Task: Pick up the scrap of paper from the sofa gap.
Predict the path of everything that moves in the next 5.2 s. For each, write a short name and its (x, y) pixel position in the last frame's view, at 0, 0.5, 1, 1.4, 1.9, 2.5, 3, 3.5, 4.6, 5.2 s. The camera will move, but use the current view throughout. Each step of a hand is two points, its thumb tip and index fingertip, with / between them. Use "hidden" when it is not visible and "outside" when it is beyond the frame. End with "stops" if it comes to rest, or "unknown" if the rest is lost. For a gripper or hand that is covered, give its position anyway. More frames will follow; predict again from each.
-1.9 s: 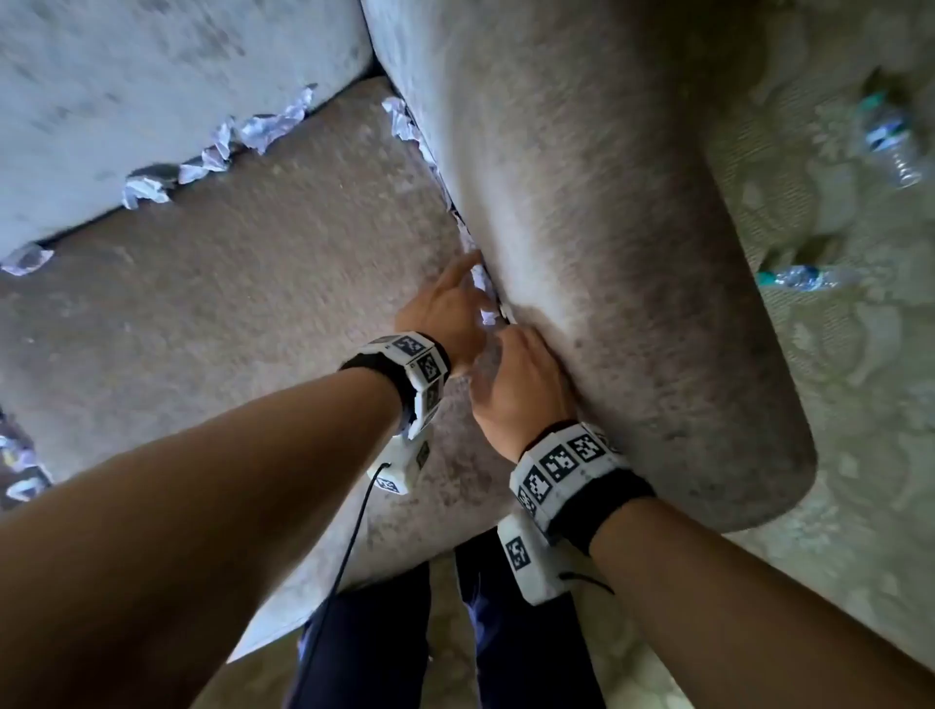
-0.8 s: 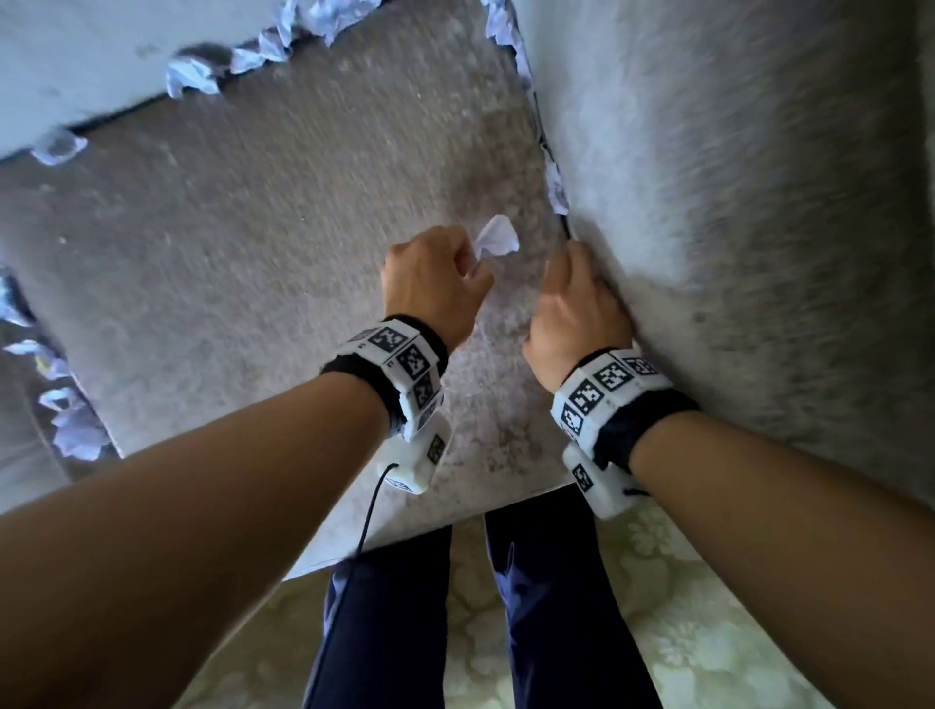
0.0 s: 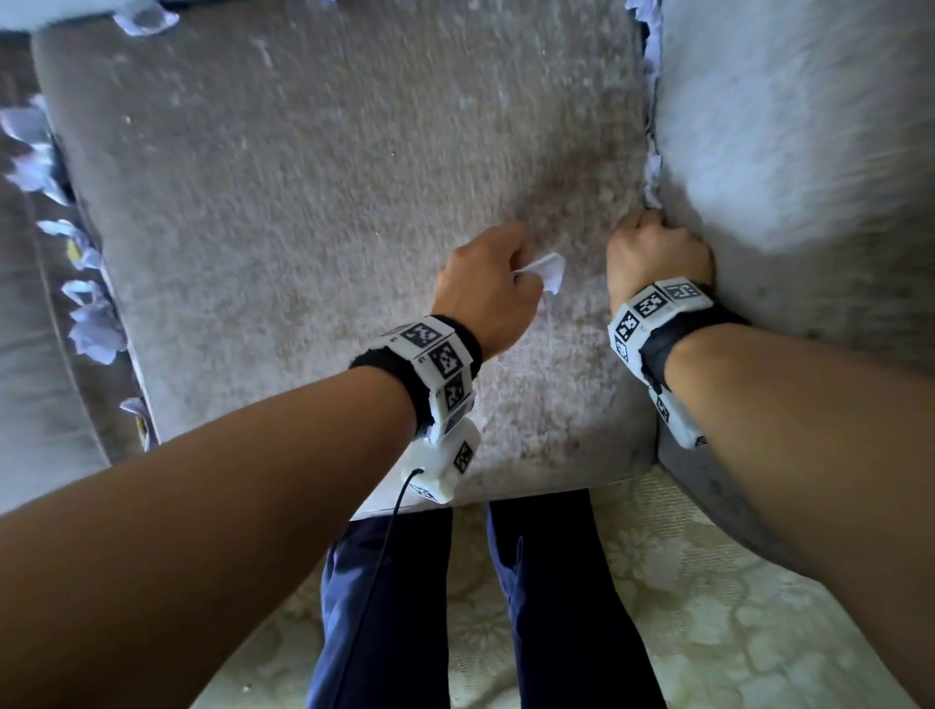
small white paper scrap: (545, 270) (526, 282) (562, 295) hidden hidden hidden hidden hidden hidden hidden
crumpled white paper scrap: hidden hidden hidden (674, 346) hidden hidden (644, 311) (584, 257) (449, 171) (437, 158)
left hand: (516, 275)/(517, 277) (495, 287)/(512, 280) (540, 289)/(568, 305) (669, 333)/(645, 337) (691, 355)/(668, 326) (668, 343)/(655, 340) (635, 311)/(604, 326) (580, 254)/(565, 255) (459, 154)/(462, 208) (447, 150)/(461, 192)
right hand: (619, 295)/(625, 288) (628, 265)/(621, 280) (627, 336)/(627, 329) (655, 403)/(655, 388) (636, 414)/(647, 392) (614, 400)/(606, 393) (628, 381)/(637, 363) (627, 282)/(665, 220) (640, 178)/(651, 111) (628, 184)/(632, 193)

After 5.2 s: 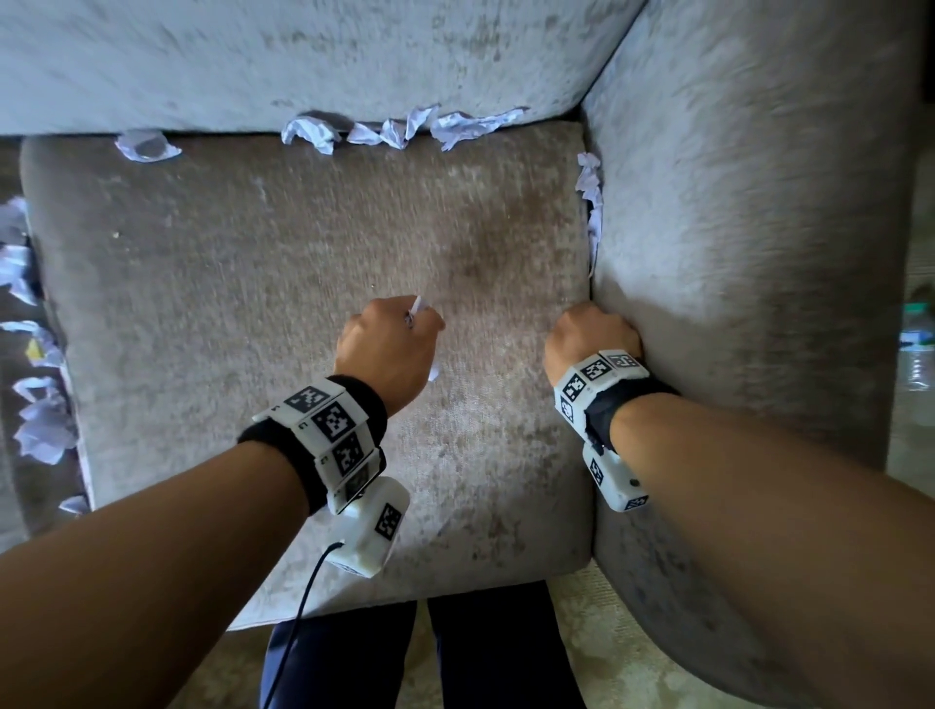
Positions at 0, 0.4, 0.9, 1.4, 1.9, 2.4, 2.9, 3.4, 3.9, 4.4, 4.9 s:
crumpled white paper scrap: (415, 308) (417, 277) (401, 274) (389, 268) (439, 261) (410, 244) (380, 227) hidden hidden hidden hidden
long crumpled paper strip: (589, 181) (589, 181) (585, 167) (550, 216) (511, 270) (481, 254) (457, 260) (465, 246) (473, 236) (474, 228) (485, 198)
crumpled white paper wad: (311, 133) (311, 133) (311, 133) (311, 133) (311, 133) (311, 133) (311, 133) (322, 140) (320, 170) (340, 163) hidden
left hand: (424, 305)/(434, 333) (411, 277)/(441, 280) (396, 279)/(428, 281) (385, 271)/(416, 274) (432, 267)/(467, 263) (467, 271)/(501, 272) (375, 230)/(408, 217) (322, 154)/(321, 95) (343, 142)/(344, 141) (338, 136)/(355, 125) (365, 138)/(375, 117)
right hand: (574, 329)/(578, 332) (574, 258)/(567, 252) (583, 177)/(598, 149) (578, 212)/(601, 198) (505, 250)/(506, 263) (471, 232)/(474, 259) (470, 217)/(464, 248) (463, 207)/(488, 235) (478, 194)/(497, 217) (472, 186)/(473, 167) (507, 171)/(509, 195)

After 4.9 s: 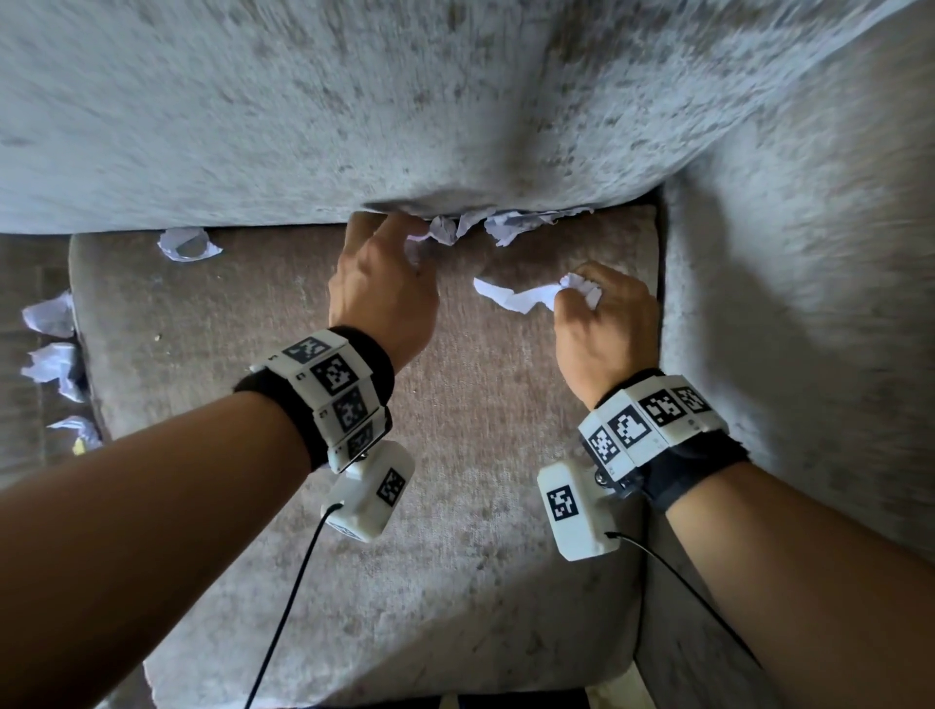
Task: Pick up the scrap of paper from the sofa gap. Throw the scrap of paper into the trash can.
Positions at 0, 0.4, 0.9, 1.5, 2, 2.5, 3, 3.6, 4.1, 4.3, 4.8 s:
long crumpled paper strip: (541, 295) (566, 293) (569, 293) (531, 276) (507, 297) (497, 286) (434, 363) hidden hidden hidden hidden
twisted white paper scrap: (435, 232) (464, 228) (453, 263) (385, 288) (321, 328) (309, 345) (290, 364) hidden hidden hidden hidden
elongated crumpled paper scrap: (523, 224) (523, 224) (523, 224) (523, 224) (508, 225) (511, 219) (448, 287) hidden hidden hidden hidden
left hand: (413, 250)/(424, 220) (425, 287)/(448, 215) (447, 268)/(445, 257) (388, 295)/(378, 333) (310, 336)/(325, 362) (292, 358)/(323, 367) (268, 383)/(298, 387) unknown
right hand: (571, 293)/(571, 316) (584, 289)/(587, 315) (573, 289)/(551, 305) (546, 264)/(549, 274) (506, 236)/(514, 218) (510, 223)/(521, 248) (405, 285)/(458, 336) unknown

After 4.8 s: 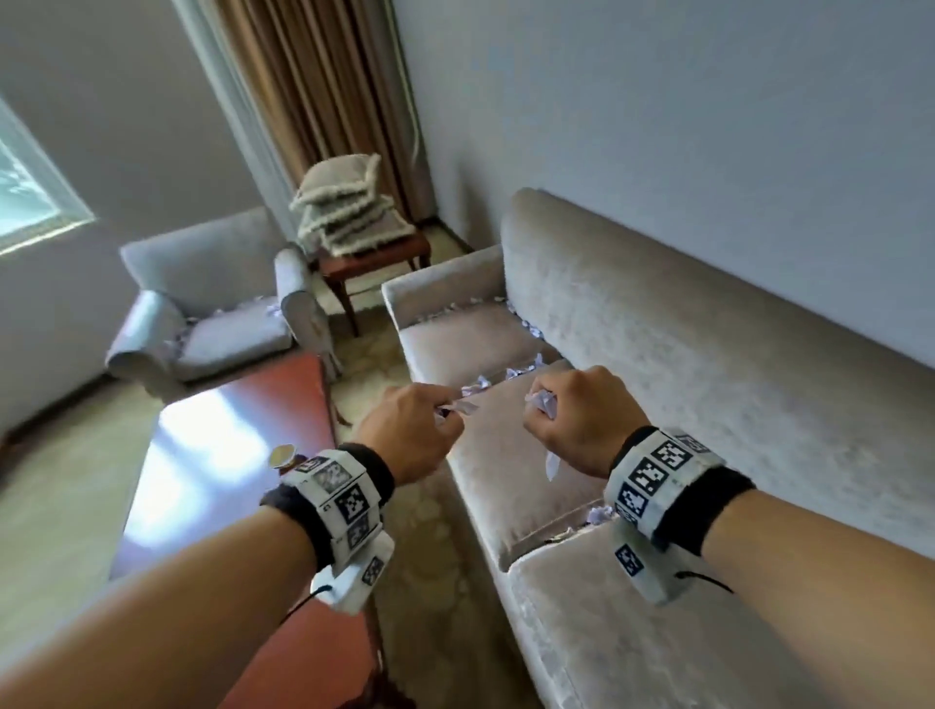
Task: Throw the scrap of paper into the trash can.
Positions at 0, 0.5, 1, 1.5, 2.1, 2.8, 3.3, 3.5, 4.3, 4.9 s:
long crumpled paper strip: (542, 405) outside outside outside outside outside hidden outside outside outside
twisted white paper scrap: (457, 408) outside hidden outside outside outside outside outside outside outside
left hand: (456, 409)/(454, 422) outside unknown
right hand: (520, 405)/(536, 409) outside outside outside outside outside unknown

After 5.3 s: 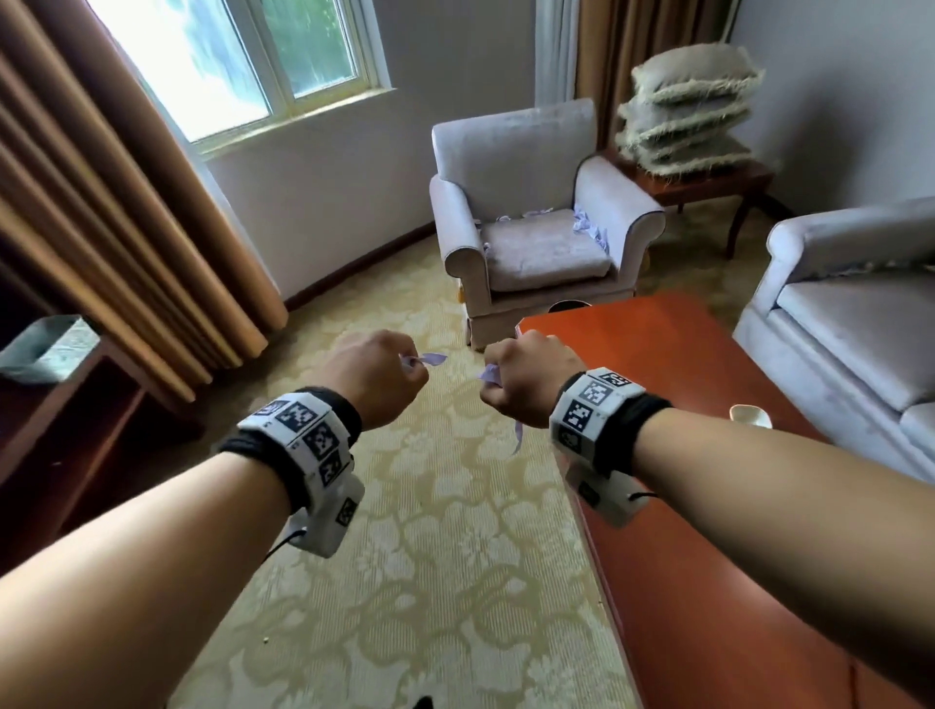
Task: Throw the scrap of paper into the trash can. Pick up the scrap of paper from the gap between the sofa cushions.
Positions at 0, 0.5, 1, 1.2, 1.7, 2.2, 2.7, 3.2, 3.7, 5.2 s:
long crumpled paper strip: (491, 376) (469, 247) (499, 184) (507, 164) (539, 150) (581, 163) (585, 207) (586, 278) (582, 299) hidden
twisted white paper scrap: (427, 360) (439, 227) (479, 173) (484, 157) (518, 139) (558, 159) (574, 197) (573, 269) (576, 291) hidden
left hand: (413, 352)/(415, 369) (429, 222)/(431, 235) (473, 171)/(474, 178) (486, 152)/(484, 160) (513, 138)/(513, 143) (556, 159)/(554, 161) (572, 195)/(573, 200) (574, 267)/(576, 273) (576, 289)/(579, 293) (583, 180)/(586, 189)
right hand: (486, 379)/(495, 379) (461, 249)/(470, 249) (495, 185)/(504, 190) (505, 164)/(512, 169) (531, 148)/(543, 155) (579, 161)/(581, 166) (581, 205)/(582, 211) (585, 277)/(583, 280) (579, 296)/(586, 302) (590, 193)/(589, 195)

